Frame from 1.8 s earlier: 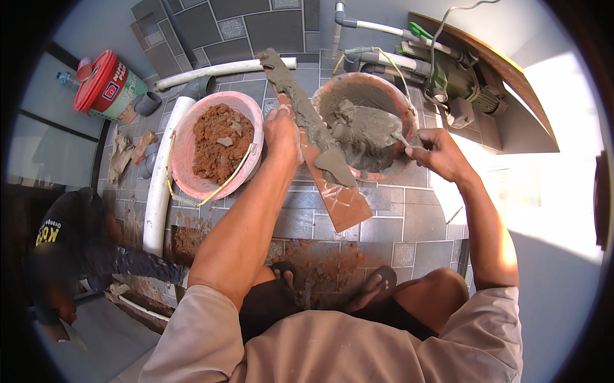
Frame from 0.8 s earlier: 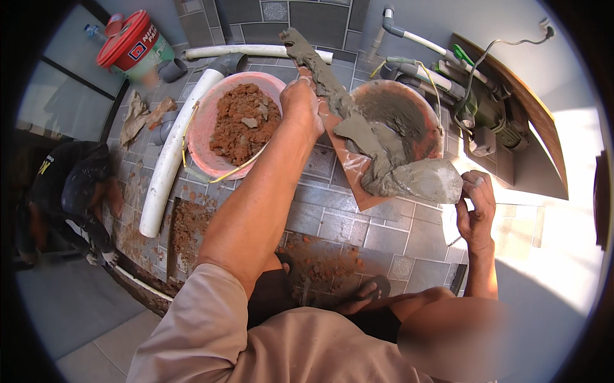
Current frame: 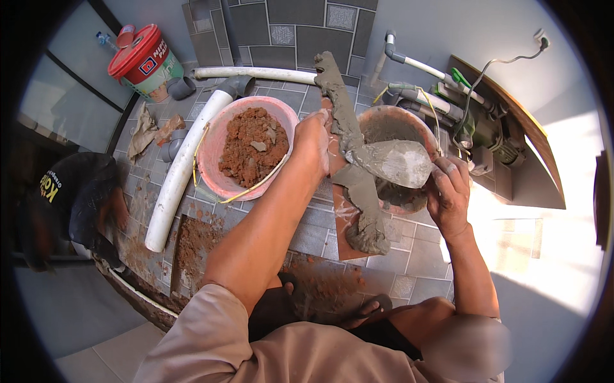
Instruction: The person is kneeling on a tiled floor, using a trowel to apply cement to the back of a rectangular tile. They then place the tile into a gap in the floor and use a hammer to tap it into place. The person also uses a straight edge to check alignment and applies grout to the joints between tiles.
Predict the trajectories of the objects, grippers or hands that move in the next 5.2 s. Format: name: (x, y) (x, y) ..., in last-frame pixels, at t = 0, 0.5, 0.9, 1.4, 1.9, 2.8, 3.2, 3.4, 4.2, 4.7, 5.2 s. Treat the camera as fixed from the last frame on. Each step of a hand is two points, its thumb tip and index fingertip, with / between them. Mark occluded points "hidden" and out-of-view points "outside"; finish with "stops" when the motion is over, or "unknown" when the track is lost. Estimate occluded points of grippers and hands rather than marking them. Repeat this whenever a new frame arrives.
long narrow tile strip with cement: (348, 153) (316, 155) (394, 179) (416, 288) (405, 300) (405, 265) (399, 251) (408, 259) (412, 263) (414, 265) (407, 257)
wooden-handled cement trowel: (405, 164) (405, 161) (425, 172) (408, 176) stops
left hand: (321, 109)/(337, 108) (312, 117)/(323, 118) (398, 152)/(404, 166) (435, 276)/(429, 286) (356, 272)/(350, 288) (342, 247)/(345, 249) (337, 235)/(343, 236) (345, 240)/(350, 242) (354, 258)/(353, 254) (359, 258)/(355, 255) (361, 257)/(353, 255)
right hand: (434, 178)/(435, 168) (425, 172)/(431, 164) (458, 194)/(437, 174) (459, 300)/(457, 278) (428, 303)/(427, 294) (432, 273)/(429, 273) (423, 294)/(420, 289) (430, 285)/(433, 282) (430, 274)/(436, 272) (428, 276)/(440, 273) (429, 270)/(435, 264)

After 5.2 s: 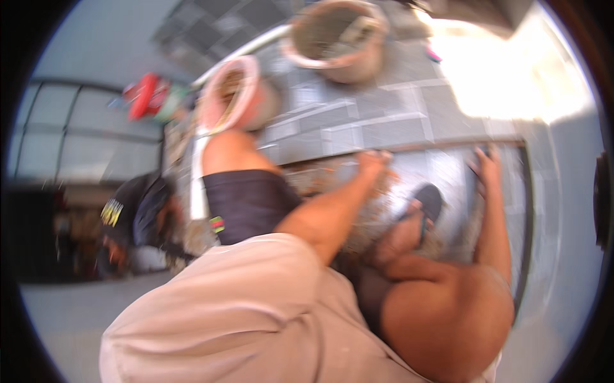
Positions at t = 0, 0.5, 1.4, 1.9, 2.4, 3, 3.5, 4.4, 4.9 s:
long narrow tile strip with cement: (446, 145) (464, 153) (504, 152) stops
left hand: (390, 159)/(384, 162) (403, 159)/(407, 165) (370, 86)/(367, 91) (319, 125)/(323, 122) (336, 118)/(337, 117) (341, 115)/(339, 113) (247, 170)/(258, 174) (280, 295)/(284, 295) (270, 290)/(275, 291)
right hand: (478, 150)/(484, 144) (480, 267)/(493, 264) (453, 290)/(467, 291) (464, 268)/(477, 264) (437, 146)/(444, 140) (359, 100)/(363, 98) (326, 113)/(332, 112) (334, 114)/(342, 115) (335, 114)/(346, 115)

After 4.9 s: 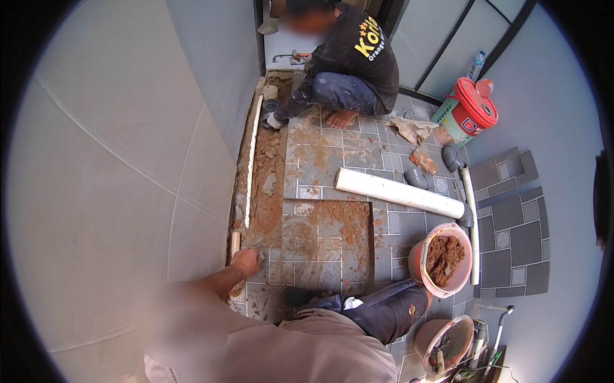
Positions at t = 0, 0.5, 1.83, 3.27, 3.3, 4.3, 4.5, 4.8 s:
left hand: (261, 259)/(257, 258) (273, 196)/(267, 179) (301, 250)/(297, 249) (358, 372)/outside (358, 372)/outside outside outside outside
right hand: (403, 341)/(400, 341) (404, 343)/(400, 343) outside outside outside outside outside outside

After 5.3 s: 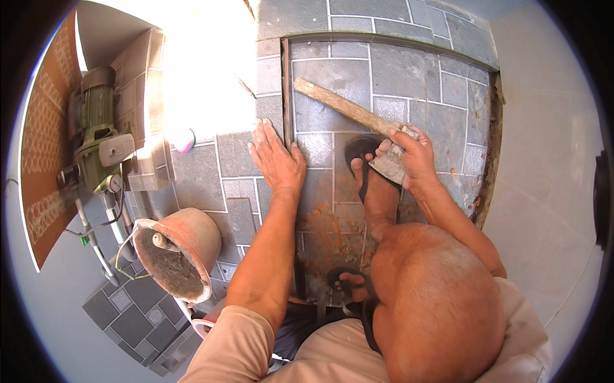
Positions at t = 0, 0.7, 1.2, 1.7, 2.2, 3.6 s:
wooden-handled hatchet hammer: (363, 116) (356, 110) (355, 107) (357, 103) (354, 104) (402, 106)
left hand: (294, 145)/(265, 121) (293, 143)/(266, 121) (293, 143)/(266, 120) (293, 145)/(265, 120) (294, 144)/(267, 121) (292, 151)/(250, 120)
right hand: (393, 130)/(390, 126) (390, 127)/(384, 125) (388, 123)/(381, 121) (389, 119)/(382, 116) (387, 121)/(378, 119) (448, 103)/(432, 89)

